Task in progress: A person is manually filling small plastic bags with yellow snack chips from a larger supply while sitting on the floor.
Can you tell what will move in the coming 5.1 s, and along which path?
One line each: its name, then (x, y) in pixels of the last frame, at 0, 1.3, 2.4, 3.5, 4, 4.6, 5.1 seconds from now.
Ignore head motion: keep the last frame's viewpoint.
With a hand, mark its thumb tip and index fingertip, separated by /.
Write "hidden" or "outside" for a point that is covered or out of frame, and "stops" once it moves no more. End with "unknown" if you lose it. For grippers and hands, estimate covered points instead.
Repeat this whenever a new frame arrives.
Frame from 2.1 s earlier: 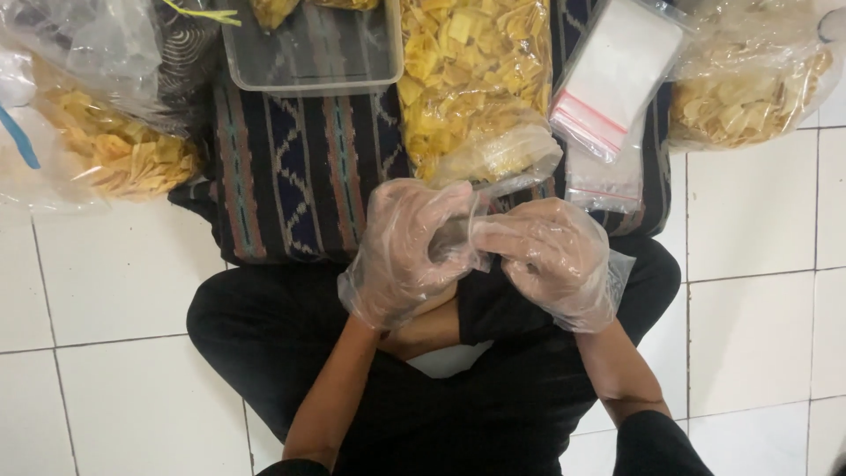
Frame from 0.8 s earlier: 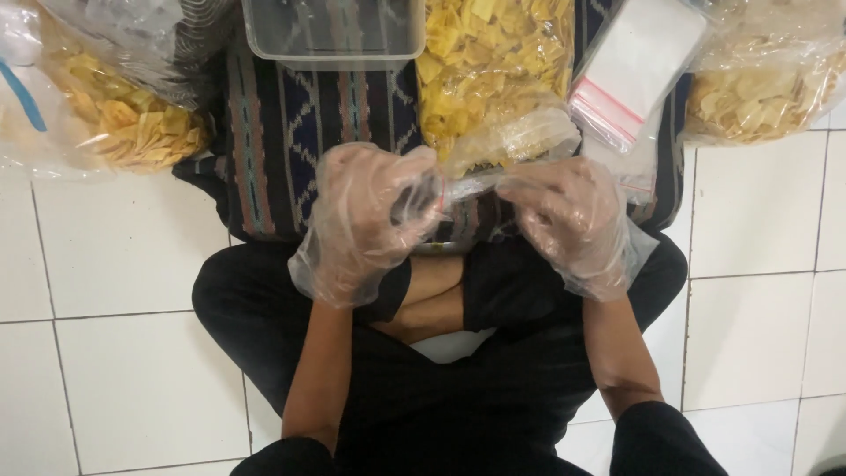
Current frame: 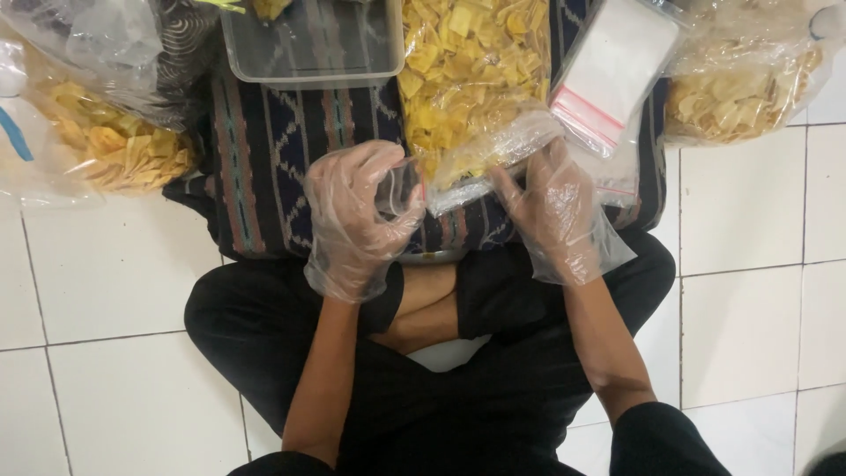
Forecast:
small clear zip bag with red seal: (399, 193) (409, 197) (408, 197) (437, 206) (440, 215) stops
pinch of yellow chips: hidden hidden hidden (523, 173) (491, 215) (474, 219) (474, 213)
left hand: (422, 186)/(402, 153) (434, 193)/(416, 157) (437, 193)/(419, 156) (454, 206)/(439, 171) (464, 213)/(448, 175) (466, 217)/(447, 184) (464, 212)/(443, 185)
right hand: (494, 163)/(528, 177) (520, 158)/(528, 177) (483, 170)/(509, 179) (503, 170)/(522, 169) (477, 217)/(490, 211) (455, 217)/(463, 210) (454, 215)/(467, 199)

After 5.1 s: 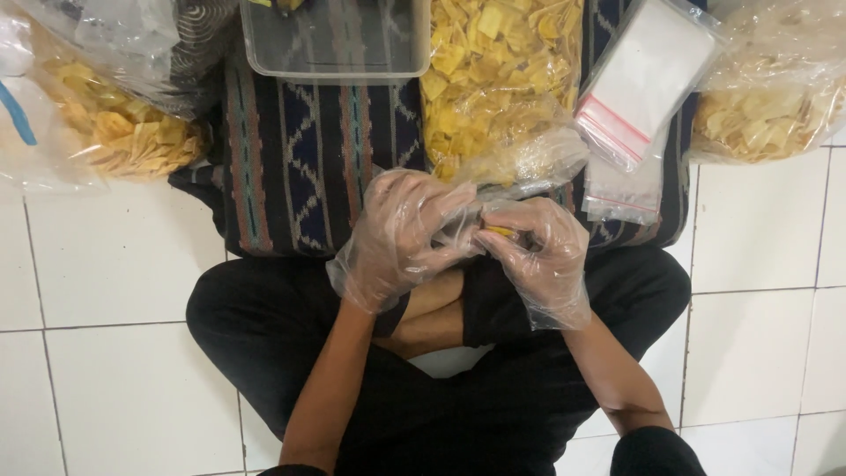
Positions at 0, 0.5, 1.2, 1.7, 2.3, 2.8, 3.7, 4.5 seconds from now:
small clear zip bag with red seal: (456, 233) (450, 224) (357, 182) (372, 176) (395, 175) (398, 167) (396, 168) (411, 175)
pinch of yellow chips: (497, 231) (473, 228) (355, 191) (369, 185) (380, 193) (388, 183) (387, 186) (391, 195)
left hand: (486, 230)/(466, 201) (480, 226)/(468, 187) (401, 189)/(359, 135) (415, 185)/(368, 123) (421, 175)/(389, 114) (428, 174)/(395, 110) (432, 177)/(393, 106) (440, 193)/(410, 132)
right hand: (476, 232)/(491, 216) (468, 235)/(479, 223) (524, 184)/(525, 196) (477, 185)/(512, 166) (430, 154)/(451, 47) (499, 48)/(513, 72) (460, 128)/(453, 95) (477, 186)/(472, 168)

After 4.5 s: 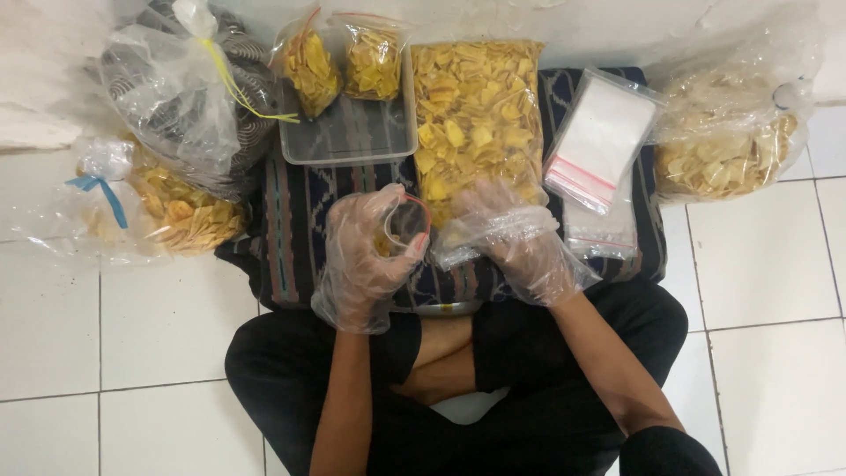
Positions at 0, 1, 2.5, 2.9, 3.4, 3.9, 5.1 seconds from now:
small clear zip bag with red seal: (403, 225) (408, 224) (425, 250) (422, 251) (423, 251) (425, 248) (413, 239)
pinch of yellow chips: hidden hidden (451, 244) (443, 249) (440, 255) (438, 252) (407, 241)
left hand: (428, 237)/(400, 192) (430, 238)/(409, 195) (453, 253)/(435, 209) (450, 254)/(431, 213) (457, 262)/(433, 211) (456, 258)/(434, 210) (437, 240)/(417, 198)
right hand: (464, 233)/(457, 218) (481, 243)/(486, 238) (465, 250)/(474, 248) (451, 246)/(455, 246) (456, 238)/(454, 239) (455, 231)/(458, 238) (477, 284)/(471, 291)

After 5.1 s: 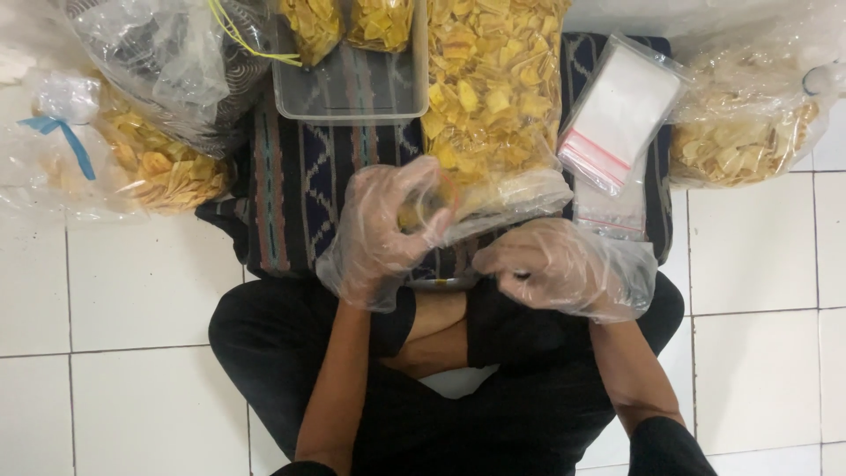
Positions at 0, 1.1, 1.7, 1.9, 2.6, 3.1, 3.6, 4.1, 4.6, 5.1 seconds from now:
small clear zip bag with red seal: (422, 209) (389, 184) (396, 186) (396, 186) (403, 187) (408, 187) stops
left hand: (448, 211)/(430, 164) (432, 197)/(376, 141) (439, 200)/(388, 143) (438, 201)/(389, 143) (445, 203)/(397, 143) (450, 205)/(405, 142) stops
right hand: (486, 262)/(479, 268) (477, 198)/(497, 183) (426, 235)/(422, 146) (425, 206)/(418, 144) (459, 199)/(471, 161) (462, 179)/(483, 157) (449, 213)/(479, 142) (447, 206)/(478, 149) (441, 203)/(456, 153) (456, 178)/(462, 135)

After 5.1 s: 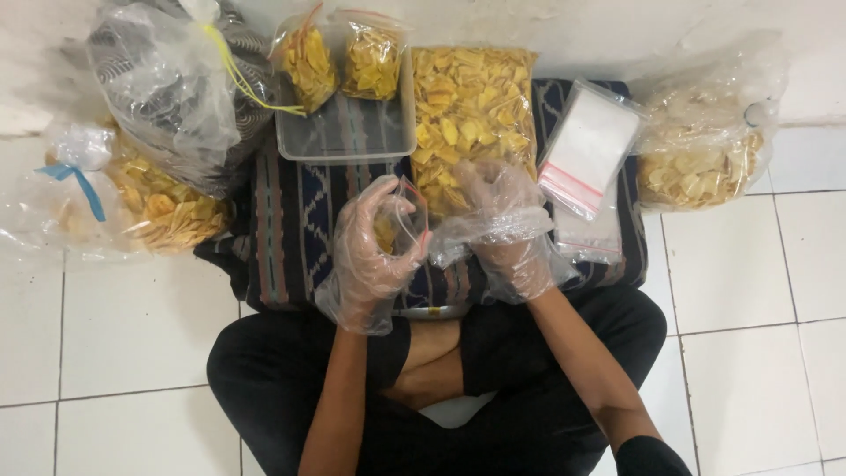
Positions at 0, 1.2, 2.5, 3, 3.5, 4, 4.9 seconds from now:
right hand: (440, 208)/(444, 170) (468, 235)/(469, 203) (490, 234)/(495, 228) (478, 224)/(482, 207) (483, 221)/(493, 215) (494, 227)/(501, 227) (487, 240)/(493, 234)

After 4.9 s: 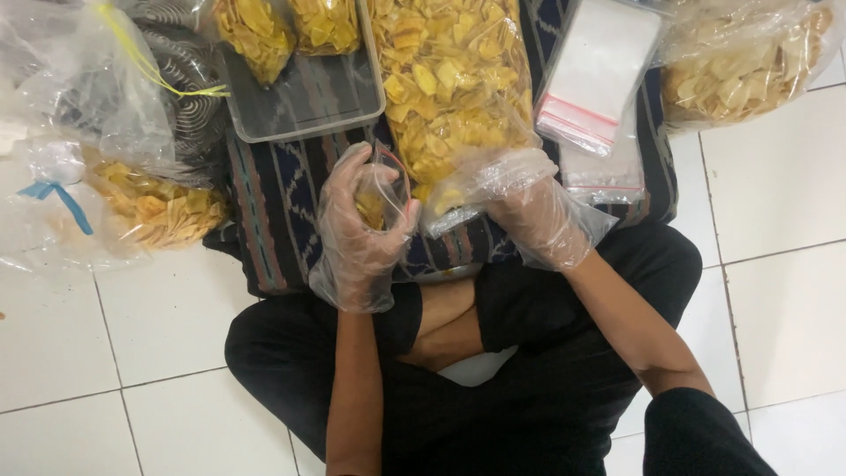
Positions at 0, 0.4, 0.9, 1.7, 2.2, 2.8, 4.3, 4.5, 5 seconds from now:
small clear zip bag with red seal: (381, 192) (380, 192) (380, 191) (382, 192) (403, 207) (424, 229) (418, 235) (419, 236) (414, 231)
pinch of yellow chips: hidden hidden hidden hidden (480, 222) (459, 225) (433, 227) (426, 231) (402, 236)
left hand: (423, 201)/(370, 150) (420, 202)/(367, 150) (417, 203)/(365, 149) (420, 204)/(371, 147) (434, 220)/(397, 160) (439, 220)/(436, 188) (449, 232)/(433, 189) (449, 233)/(433, 189) (444, 222)/(427, 181)
right hand: (488, 191)/(494, 182) (458, 201)/(473, 178) (469, 185)/(482, 173) (465, 195)/(480, 190) (485, 223)/(487, 208) (457, 218)/(463, 198) (451, 217)/(455, 208) (441, 224)/(443, 215) (447, 217)/(432, 211)

